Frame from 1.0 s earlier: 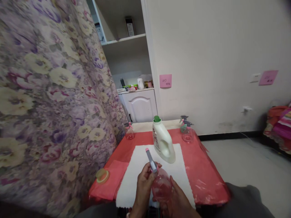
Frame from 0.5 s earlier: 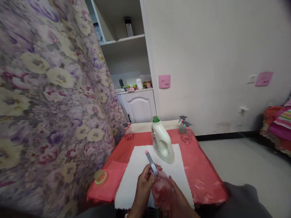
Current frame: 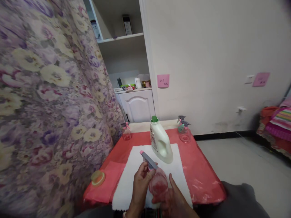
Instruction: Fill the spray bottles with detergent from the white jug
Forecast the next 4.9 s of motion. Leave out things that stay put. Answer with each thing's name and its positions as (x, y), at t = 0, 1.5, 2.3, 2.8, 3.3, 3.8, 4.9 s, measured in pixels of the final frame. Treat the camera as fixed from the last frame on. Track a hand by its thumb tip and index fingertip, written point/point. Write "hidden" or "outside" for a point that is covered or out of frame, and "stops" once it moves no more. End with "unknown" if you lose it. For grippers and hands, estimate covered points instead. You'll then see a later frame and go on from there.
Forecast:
pink spray bottle with grey trigger: (157, 179) hidden (153, 168) stops
right hand: (168, 175)/(155, 193) (163, 199)/(162, 180) stops

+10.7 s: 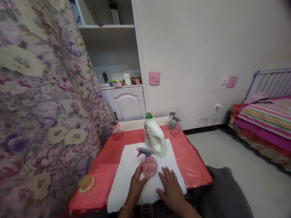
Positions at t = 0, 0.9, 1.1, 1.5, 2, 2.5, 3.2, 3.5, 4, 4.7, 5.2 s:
left hand: (149, 175)/(143, 161) (148, 175)/(143, 162) (148, 176)/(143, 162) (142, 176)/(142, 164) (140, 171)/(137, 163) (138, 172)/(137, 164) stops
right hand: (159, 189)/(159, 173) (162, 172)/(167, 161) (163, 172)/(169, 160) (163, 173)/(169, 161) (163, 174)/(169, 162) stops

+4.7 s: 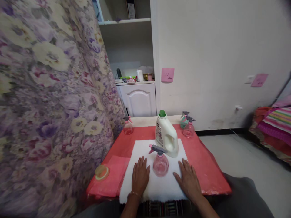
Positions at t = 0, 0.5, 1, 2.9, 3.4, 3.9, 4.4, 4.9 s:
pink spray bottle with grey trigger: (161, 163) (161, 163) (161, 163) hidden (192, 136) stops
right hand: (175, 173)/(180, 162) (176, 173)/(180, 163) (156, 171)/(166, 153) unknown

